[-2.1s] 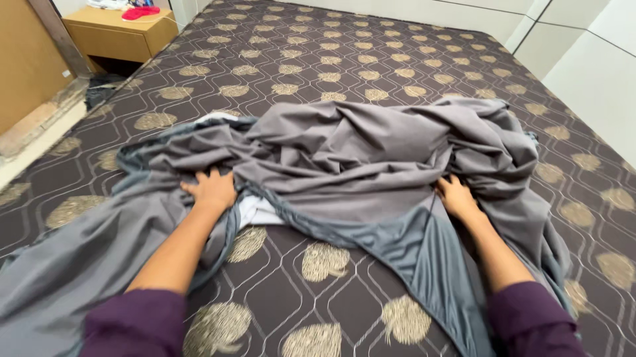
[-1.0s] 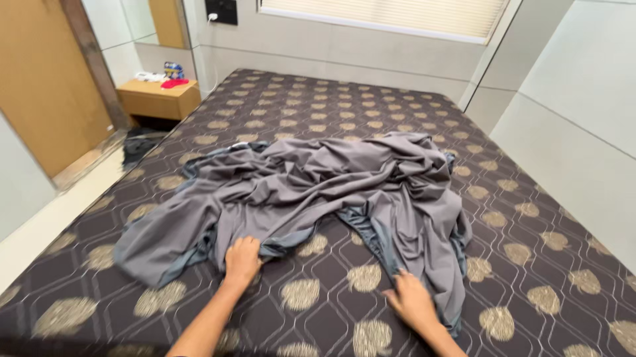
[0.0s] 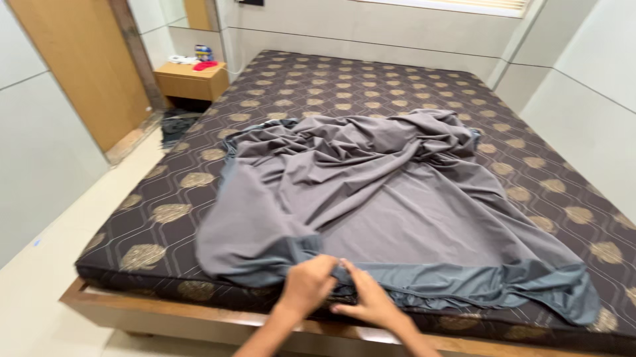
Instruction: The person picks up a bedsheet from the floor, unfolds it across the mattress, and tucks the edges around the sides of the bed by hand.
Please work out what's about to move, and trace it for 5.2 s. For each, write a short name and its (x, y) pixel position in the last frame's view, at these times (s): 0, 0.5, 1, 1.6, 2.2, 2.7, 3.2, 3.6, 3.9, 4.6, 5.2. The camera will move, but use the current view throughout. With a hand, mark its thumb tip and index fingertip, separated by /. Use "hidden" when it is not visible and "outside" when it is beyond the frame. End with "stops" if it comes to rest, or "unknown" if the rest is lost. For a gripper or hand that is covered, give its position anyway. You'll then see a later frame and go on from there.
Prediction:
grey fitted bedsheet: (368, 198) (379, 195) (354, 197) (351, 211) (355, 211) (352, 199) (346, 193) (345, 198) (346, 200) (340, 206) (340, 210)
left hand: (330, 275)/(332, 260) (194, 225)/(193, 211) (66, 179)/(65, 176) (194, 256)/(186, 237) (232, 231)/(222, 217) (221, 203)/(211, 193) (233, 199)/(221, 194) (236, 220)/(228, 203) (233, 198)/(223, 190) (221, 269)/(217, 238) (314, 311)/(321, 267)
right hand: (338, 311)/(346, 267) (468, 241)/(455, 241) (358, 285)/(358, 272) (447, 323)/(435, 304) (404, 291)/(406, 264) (337, 253)/(339, 226) (331, 250)/(335, 224) (329, 252)/(332, 223) (325, 246)/(332, 218) (380, 284)/(388, 250) (486, 325)/(509, 309)

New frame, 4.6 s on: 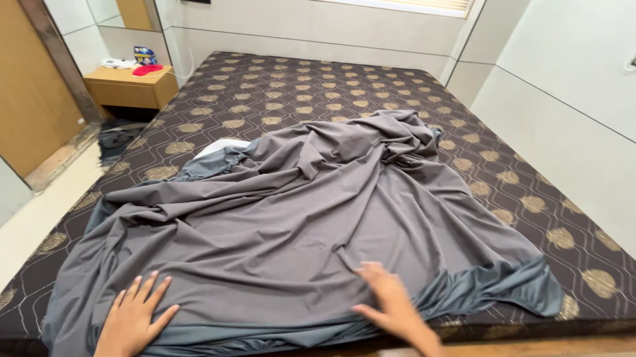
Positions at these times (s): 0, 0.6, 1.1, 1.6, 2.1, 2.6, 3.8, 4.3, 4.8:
grey fitted bedsheet: (308, 226) (308, 229) (309, 224) (318, 221) (317, 228) (316, 234) (317, 224) (311, 234) (316, 241)
left hand: (179, 311)/(170, 275) (289, 347)/(293, 296) (303, 287)/(292, 262) (315, 279)/(307, 246) (323, 287)/(309, 247) (322, 287)/(309, 257) (272, 266)/(263, 239) (115, 310)/(110, 282) (78, 343)/(68, 352)
right hand: (357, 308)/(362, 271) (461, 332)/(481, 314) (492, 300)/(514, 295) (538, 308)/(562, 299) (530, 277)/(548, 276) (436, 271)/(446, 248) (438, 264)/(450, 245) (379, 307)/(384, 279) (408, 312)/(414, 283)

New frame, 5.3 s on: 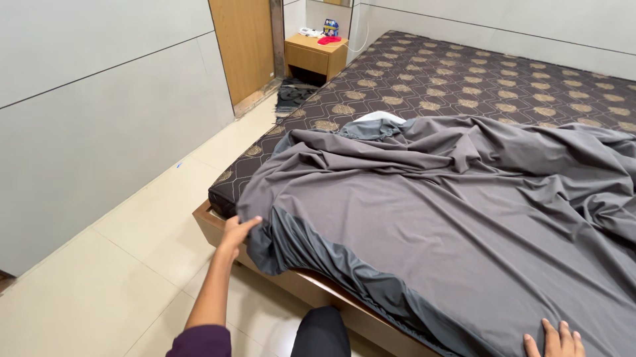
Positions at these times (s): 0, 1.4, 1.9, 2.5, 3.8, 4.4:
grey fitted bedsheet: (452, 220) (436, 208) (444, 211) (444, 219) (448, 227) (450, 226)
left hand: (258, 215)/(255, 217) (217, 172)/(203, 162) (252, 187)/(251, 183) (324, 243)/(321, 237) (378, 250)/(374, 218) (390, 252)/(386, 217)
right hand: (522, 330)/(530, 314) (333, 261)/(336, 234) (335, 256)/(340, 246) (354, 268)/(357, 257) (557, 312)/(591, 319) (580, 306)/(604, 297)

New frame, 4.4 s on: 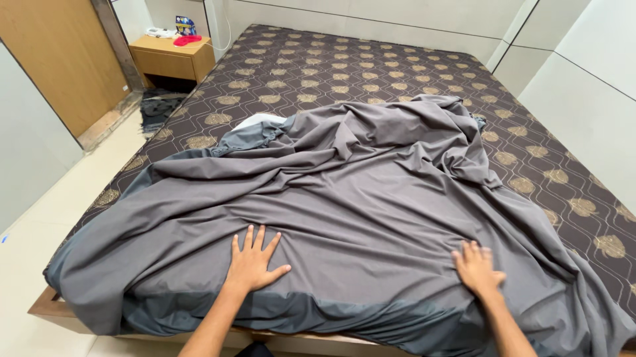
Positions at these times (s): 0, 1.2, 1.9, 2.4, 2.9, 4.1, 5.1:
grey fitted bedsheet: (340, 218) (337, 190) (327, 198) (329, 201) (332, 213) (338, 210) (361, 201)
left hand: (289, 267)/(277, 231) (251, 126)/(245, 126) (265, 199)/(257, 183) (273, 243)/(258, 215) (267, 242)/(255, 214) (335, 327)/(337, 278) (385, 275)/(383, 242)
right hand: (450, 251)/(463, 237) (326, 227)/(333, 201) (319, 224)/(330, 200) (319, 212)/(330, 187) (383, 263)/(390, 237) (632, 349)/outside (572, 282)/(603, 277)

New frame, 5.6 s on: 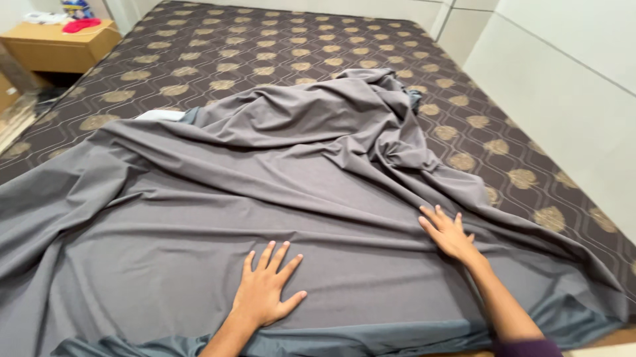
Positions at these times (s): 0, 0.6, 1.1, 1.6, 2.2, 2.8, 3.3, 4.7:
grey fitted bedsheet: (278, 208) (281, 218) (281, 212) (275, 219) (282, 230) (241, 236) (196, 237) (184, 239)
left hand: (304, 294)/(301, 253) (301, 293)/(296, 255) (298, 291)/(292, 252) (297, 290)/(292, 254) outside/(226, 340) outside outside outside
right hand: (421, 223)/(425, 208) (412, 217)/(415, 196) (394, 198)/(407, 181) (366, 272)/(371, 241) (372, 314)/(377, 275) (339, 337)/(346, 333) outside (93, 337)/(118, 309)

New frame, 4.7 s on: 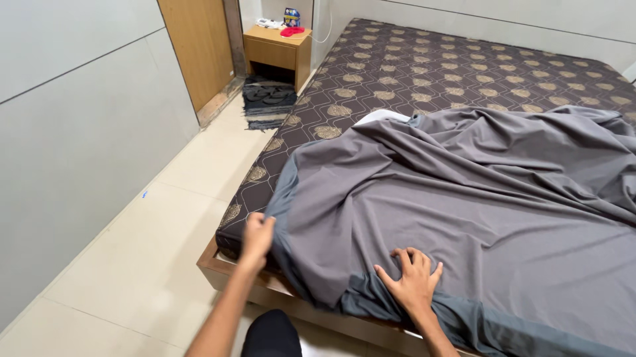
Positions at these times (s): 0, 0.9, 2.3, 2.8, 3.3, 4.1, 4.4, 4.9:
grey fitted bedsheet: (467, 218) (450, 216) (401, 186) (418, 194) (443, 214) (468, 225) (473, 233) (465, 231)
left hand: (272, 220)/(268, 222) (251, 232)/(233, 217) (249, 192)/(244, 190) (246, 186)/(243, 187) (263, 215)/(246, 217) (302, 248)/(304, 236) (313, 230)/(311, 229) (250, 251)/(232, 248)
right hand: (377, 271)/(393, 257) (381, 269)/(397, 256) (315, 150)/(322, 142) (368, 279)/(362, 260) (379, 272)/(379, 272) (384, 264)/(387, 261) (372, 280)/(380, 276) (362, 309)/(357, 303)

